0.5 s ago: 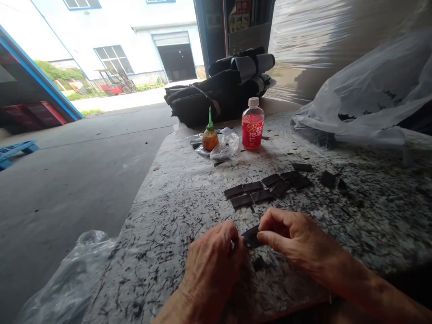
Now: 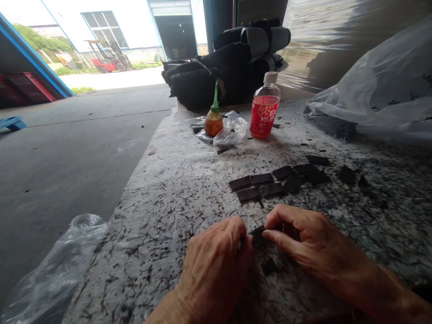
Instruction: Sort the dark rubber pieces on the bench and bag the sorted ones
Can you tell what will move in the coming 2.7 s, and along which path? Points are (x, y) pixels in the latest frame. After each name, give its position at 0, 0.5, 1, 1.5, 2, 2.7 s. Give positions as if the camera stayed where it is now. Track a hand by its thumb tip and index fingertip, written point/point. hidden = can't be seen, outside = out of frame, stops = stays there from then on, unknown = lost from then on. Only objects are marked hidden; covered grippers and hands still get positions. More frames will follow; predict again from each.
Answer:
left hand: (242, 238)/(238, 252) (241, 237)/(236, 251) (233, 235)/(243, 241) (251, 271)/(259, 257) (251, 268)/(260, 251) (246, 269)/(257, 252)
right hand: (269, 231)/(271, 238) (271, 232)/(263, 237) (271, 236)/(256, 239) (277, 230)/(262, 223) (279, 230)/(270, 233) (280, 233)/(274, 240)

